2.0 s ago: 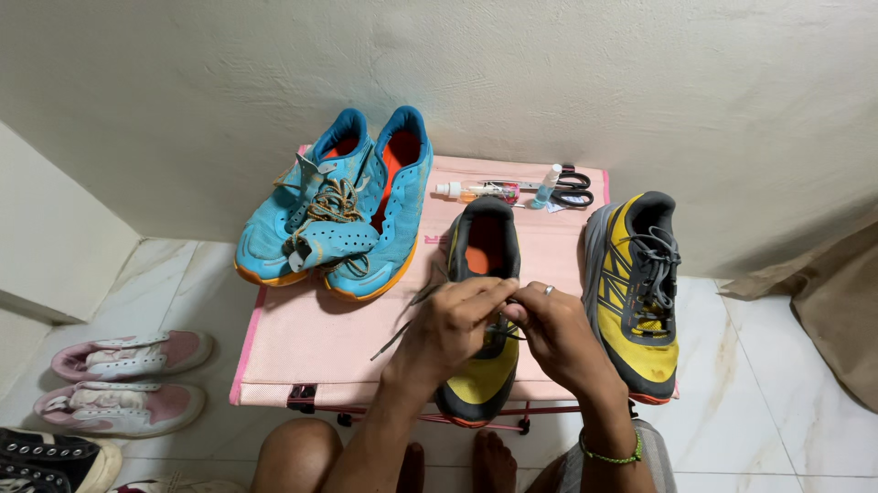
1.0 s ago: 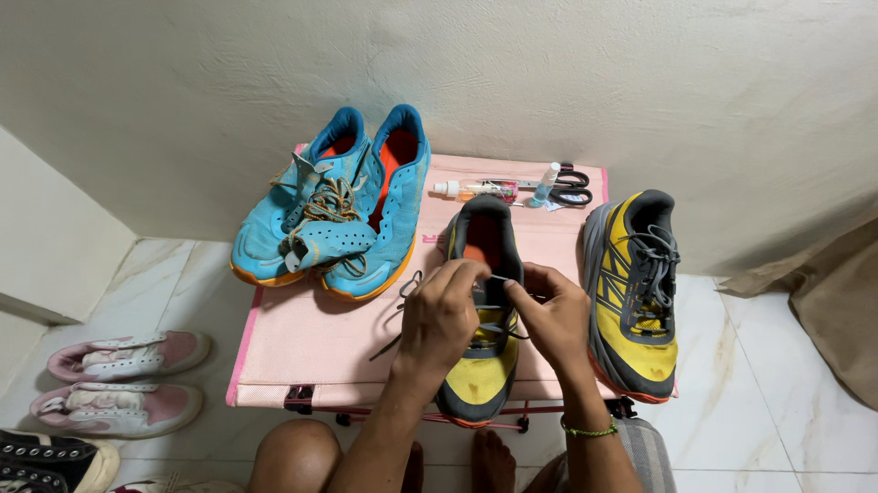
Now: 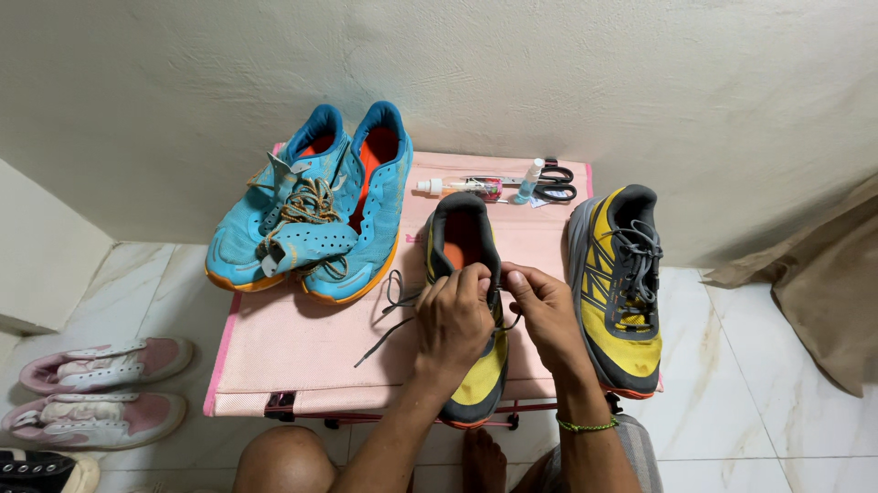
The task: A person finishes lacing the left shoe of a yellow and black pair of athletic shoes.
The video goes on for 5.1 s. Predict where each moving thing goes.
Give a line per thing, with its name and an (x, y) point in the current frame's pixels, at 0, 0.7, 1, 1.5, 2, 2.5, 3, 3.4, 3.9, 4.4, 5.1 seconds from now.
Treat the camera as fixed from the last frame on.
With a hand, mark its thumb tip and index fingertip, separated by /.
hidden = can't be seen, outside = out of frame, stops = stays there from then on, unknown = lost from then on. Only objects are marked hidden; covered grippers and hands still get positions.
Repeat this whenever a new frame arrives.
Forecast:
dark grey shoelace: (499, 301) (496, 300) (494, 299) (491, 303) (488, 302) (482, 301) (477, 303) (469, 302) stops
left hand: (485, 278)/(484, 276) (489, 277)/(489, 272) (487, 274)/(487, 277) (485, 275)/(483, 273) (485, 278)/(487, 258) (484, 294)/(468, 263) (471, 280)/(471, 267) (419, 260)/(422, 244) (422, 262)/(438, 250) (424, 266)/(437, 250) (446, 284)/(446, 268)
right hand: (510, 272)/(500, 262) (503, 281)/(496, 269) (498, 282)/(495, 267) (485, 285)/(488, 263) (502, 273)/(498, 270) (507, 273)/(502, 271) (508, 270)/(506, 267) (520, 263)/(512, 266) (520, 266)/(517, 270) (518, 264)/(517, 260) (514, 265)/(511, 270)

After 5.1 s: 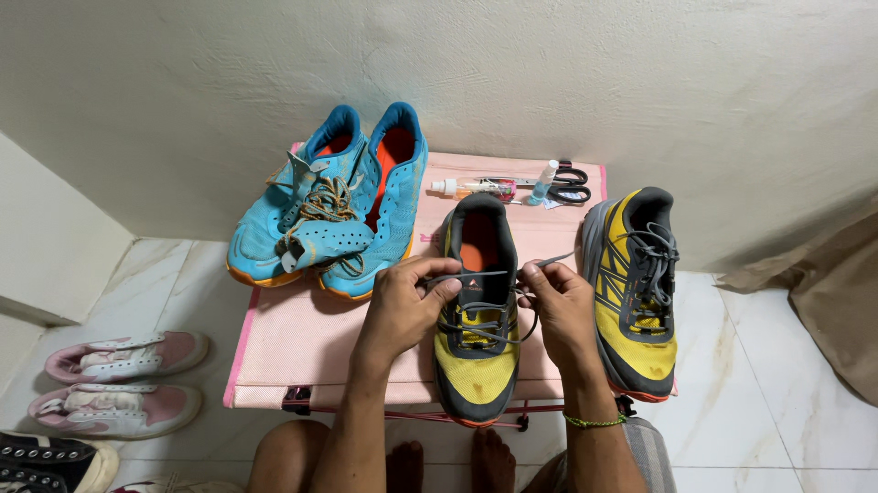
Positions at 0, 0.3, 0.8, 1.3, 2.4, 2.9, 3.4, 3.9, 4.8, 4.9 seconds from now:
left hand: (461, 282)/(461, 267) (456, 272)/(458, 269) (453, 268)/(454, 269) (452, 268)/(453, 268) (458, 267)/(459, 259) (438, 263)/(436, 245) (443, 265)/(450, 247) (452, 267)/(453, 249) (472, 292)/(475, 263) (465, 290)/(472, 261)
right hand: (528, 265)/(525, 270) (521, 269)/(521, 265) (519, 269)/(520, 267) (522, 269)/(519, 273) (535, 264)/(532, 265) (522, 265)/(520, 269) (544, 260)/(538, 264) (533, 263)/(531, 265) (532, 266)/(528, 265) (552, 259)/(545, 259)

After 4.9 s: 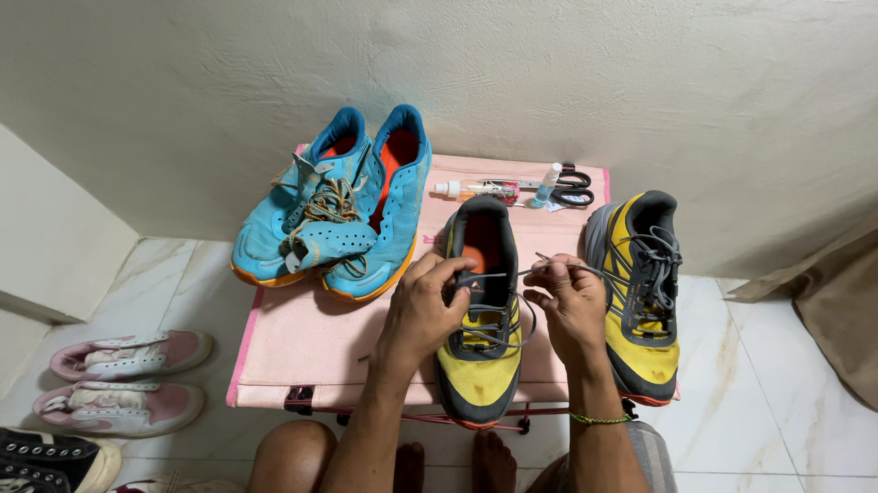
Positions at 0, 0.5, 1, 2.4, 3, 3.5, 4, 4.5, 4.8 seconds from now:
dark grey shoelace: (487, 303) (488, 303) (488, 302) (474, 304) (487, 304) (496, 297) (481, 288) (464, 290) (465, 289)
left hand: (468, 291)/(476, 262) (465, 288)/(478, 274) (479, 286)/(469, 282) (445, 316)/(437, 318) (493, 303)/(486, 292) (494, 290)/(487, 286) (471, 262)/(440, 261) (447, 264)/(446, 256) (452, 266)/(452, 256)
right hand: (555, 261)/(548, 260) (544, 261)/(537, 263) (550, 260)/(550, 263) (476, 341)/(482, 307) (499, 318)/(527, 254) (491, 308)/(490, 276) (501, 265)/(497, 264) (470, 276)/(464, 272) (472, 268)/(469, 268)

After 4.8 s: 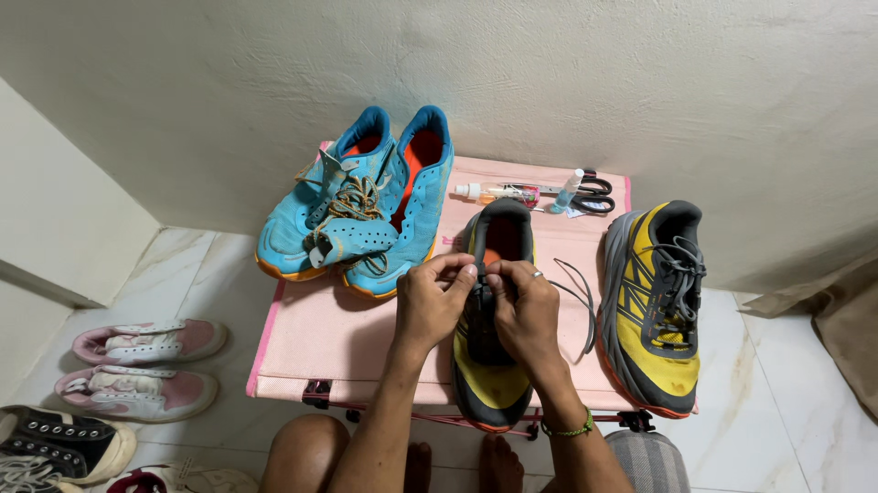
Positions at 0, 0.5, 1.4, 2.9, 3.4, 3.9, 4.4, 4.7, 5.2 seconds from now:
left hand: (473, 269)/(472, 258) (470, 270)/(472, 260) (476, 274)/(482, 264) (467, 279)/(477, 260) (467, 280)/(475, 258) (469, 278)/(473, 256) (469, 275)/(472, 269) (436, 265)/(440, 265) (471, 276)/(470, 265)
right hand: (492, 272)/(489, 271) (491, 277)/(483, 276) (488, 276)/(488, 278) (487, 281)/(489, 279) (488, 283)/(487, 276) (490, 285)/(490, 277) (499, 286)/(497, 277) (523, 274)/(518, 269) (534, 295)/(530, 266)

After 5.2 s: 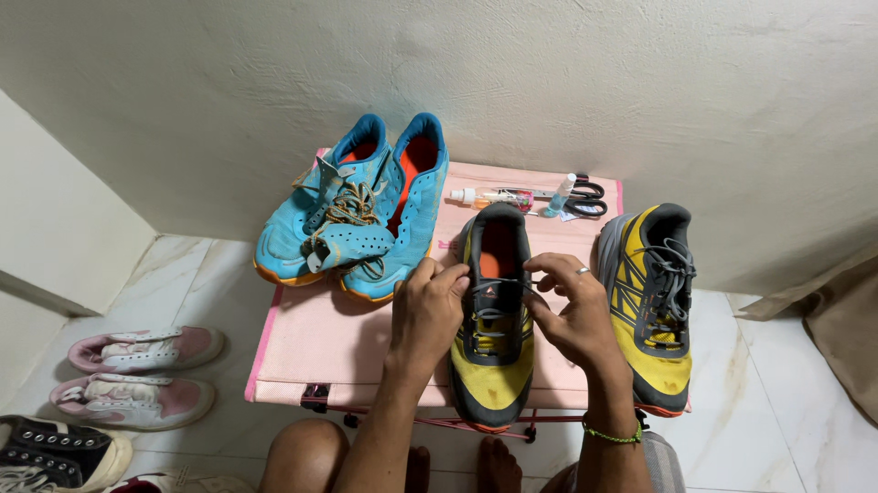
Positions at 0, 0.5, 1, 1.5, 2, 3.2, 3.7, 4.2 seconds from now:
dark grey shoelace: (488, 297) (489, 297) (489, 293) (490, 299) (487, 299) (492, 301) (494, 300) (522, 287)
left hand: (468, 280)/(467, 270) (443, 275)/(448, 259) (431, 265)/(438, 269) (463, 267)/(435, 252) (432, 266)/(437, 258) (467, 271)/(459, 262) (444, 262)/(447, 256) (518, 286)/(516, 260)
right hand: (530, 298)/(525, 269) (518, 297)/(513, 277) (522, 292)/(511, 284) (534, 283)/(536, 258) (513, 282)/(506, 272) (528, 297)/(534, 278) (552, 292)/(546, 293) (548, 284)/(563, 270)

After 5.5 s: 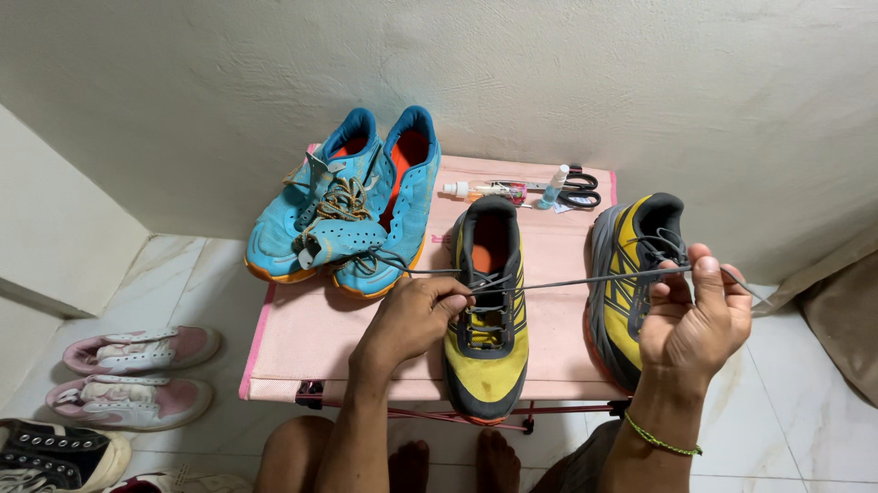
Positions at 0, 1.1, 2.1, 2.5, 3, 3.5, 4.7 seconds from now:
dark grey shoelace: (514, 288) (509, 305) (507, 304) (509, 301) stops
left hand: (460, 302)/(473, 300) (497, 259)/(507, 242) (512, 265)/(517, 261) (510, 265)/(512, 254) (505, 261)/(503, 265) (491, 254)/(492, 258) (506, 260)/(511, 245)
right hand: (705, 257)/(721, 272) (530, 267)/(527, 262) (528, 265)/(525, 263) (530, 262)/(530, 256) (521, 265)/(520, 256) (511, 275)/(518, 249) (505, 279)/(511, 247)

